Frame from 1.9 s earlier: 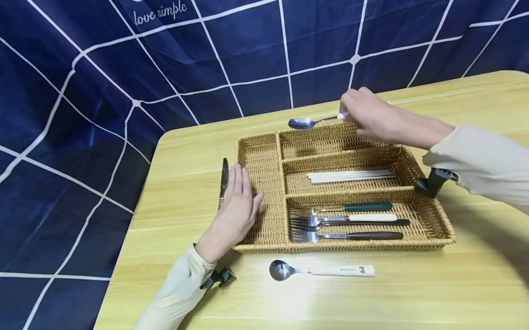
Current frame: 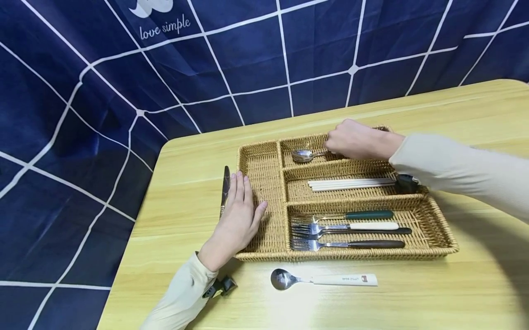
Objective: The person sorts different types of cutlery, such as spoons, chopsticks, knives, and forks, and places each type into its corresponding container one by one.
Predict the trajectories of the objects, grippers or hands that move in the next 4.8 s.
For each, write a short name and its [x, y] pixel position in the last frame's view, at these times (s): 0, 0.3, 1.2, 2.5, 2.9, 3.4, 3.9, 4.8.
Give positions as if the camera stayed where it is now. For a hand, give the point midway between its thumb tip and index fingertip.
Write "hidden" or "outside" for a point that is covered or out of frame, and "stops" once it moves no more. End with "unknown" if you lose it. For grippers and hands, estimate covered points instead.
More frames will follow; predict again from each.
round spoon with white handle: [324, 280] [324, 280] [324, 280] [324, 280] [324, 280] [324, 282] [323, 291] [323, 292]
right hand: [347, 147] [345, 151] [353, 153] [348, 270] [342, 285] [343, 291] [340, 307] [345, 288]

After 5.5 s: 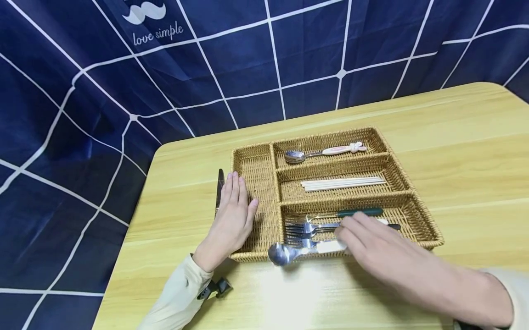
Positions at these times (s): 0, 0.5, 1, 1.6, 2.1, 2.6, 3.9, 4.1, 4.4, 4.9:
round spoon with white handle: [328, 247] [333, 185] [331, 157] [324, 147] [323, 136] [318, 133] [317, 150] [320, 155] [320, 161] [322, 162]
right hand: [360, 242] [363, 185] [360, 154] [355, 143] [351, 130] [338, 129] [335, 146] [338, 152] [342, 158] [346, 151]

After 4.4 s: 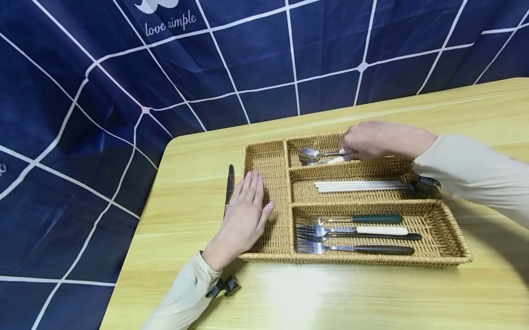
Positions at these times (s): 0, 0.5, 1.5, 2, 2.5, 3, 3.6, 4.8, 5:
right hand: [360, 158] [365, 151] [396, 141] [411, 168] [422, 175] [423, 173] [428, 174] stops

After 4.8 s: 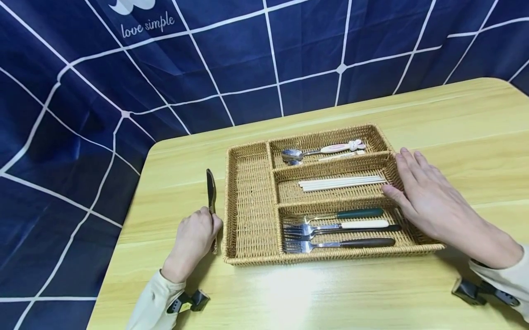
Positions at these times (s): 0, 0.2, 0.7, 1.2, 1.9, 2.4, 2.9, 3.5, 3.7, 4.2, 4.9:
metal table knife: [212, 210] [211, 207] [209, 204] [208, 202] [212, 204] [212, 205] [212, 205] [211, 207] [210, 206] [215, 207] [226, 204]
left hand: [217, 223] [217, 220] [215, 216] [216, 215] [217, 217] [217, 219] [216, 218] [215, 221] [216, 222] [219, 222] [231, 220]

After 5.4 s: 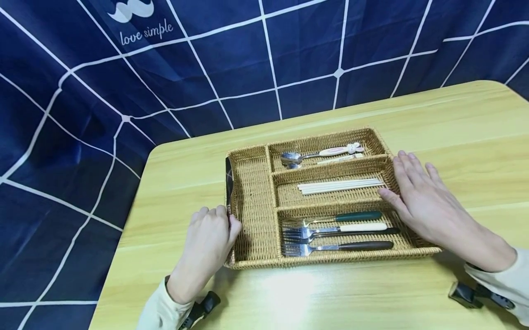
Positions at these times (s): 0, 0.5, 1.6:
metal table knife: [229, 208] [234, 204] [246, 198]
left hand: [234, 223] [240, 218] [252, 210]

